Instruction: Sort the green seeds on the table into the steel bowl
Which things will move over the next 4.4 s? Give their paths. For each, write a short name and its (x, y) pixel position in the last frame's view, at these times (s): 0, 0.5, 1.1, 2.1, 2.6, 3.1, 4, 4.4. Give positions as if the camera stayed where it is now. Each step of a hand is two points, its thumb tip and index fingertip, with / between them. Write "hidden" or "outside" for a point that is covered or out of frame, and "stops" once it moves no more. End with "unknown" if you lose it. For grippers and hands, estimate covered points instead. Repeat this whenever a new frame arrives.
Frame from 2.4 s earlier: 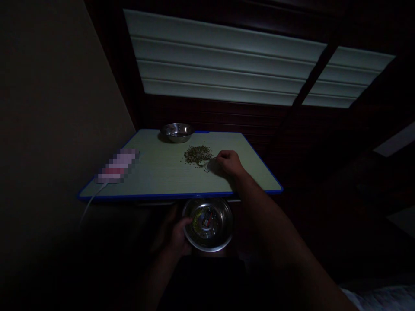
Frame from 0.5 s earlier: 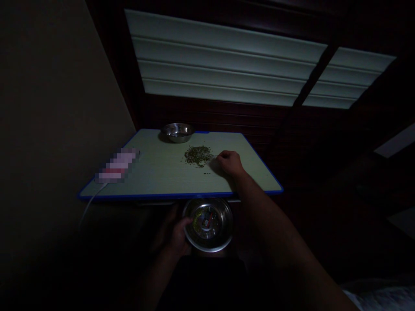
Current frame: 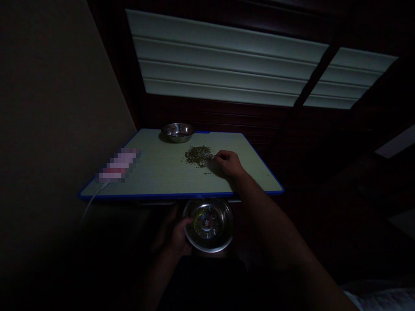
small clear plastic scraper: (210, 158) (209, 157) (210, 162) (210, 160) (205, 166) (209, 161) (207, 159) (207, 159)

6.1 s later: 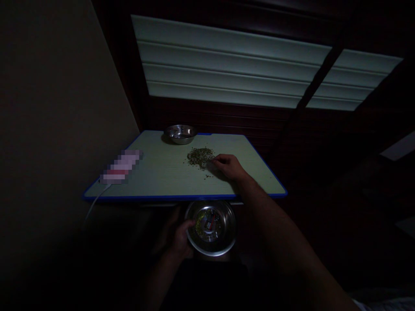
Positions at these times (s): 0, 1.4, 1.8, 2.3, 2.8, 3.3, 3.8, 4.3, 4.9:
small clear plastic scraper: (208, 162) (204, 172) (211, 159) (211, 159) (212, 162) (212, 160) (211, 164) (210, 162) (209, 160)

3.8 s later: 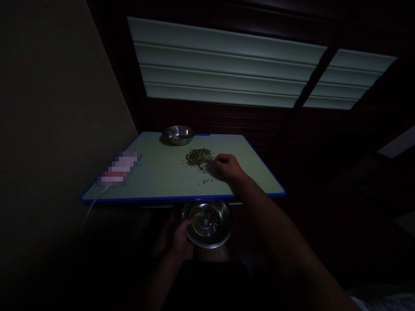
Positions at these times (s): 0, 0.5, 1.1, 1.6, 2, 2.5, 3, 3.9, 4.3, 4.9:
small clear plastic scraper: (209, 164) (209, 162) (208, 161) (209, 163) (208, 162) (208, 166) (209, 162) (206, 165) (205, 165) (199, 172)
right hand: (214, 162)/(213, 165) (213, 161)/(212, 164) (211, 162)/(211, 164) (213, 162)/(213, 164) (212, 163)/(212, 165) (212, 164)/(212, 166) (213, 162)/(213, 165) (210, 163)/(209, 165) (209, 164)/(208, 166) (204, 169)/(204, 170)

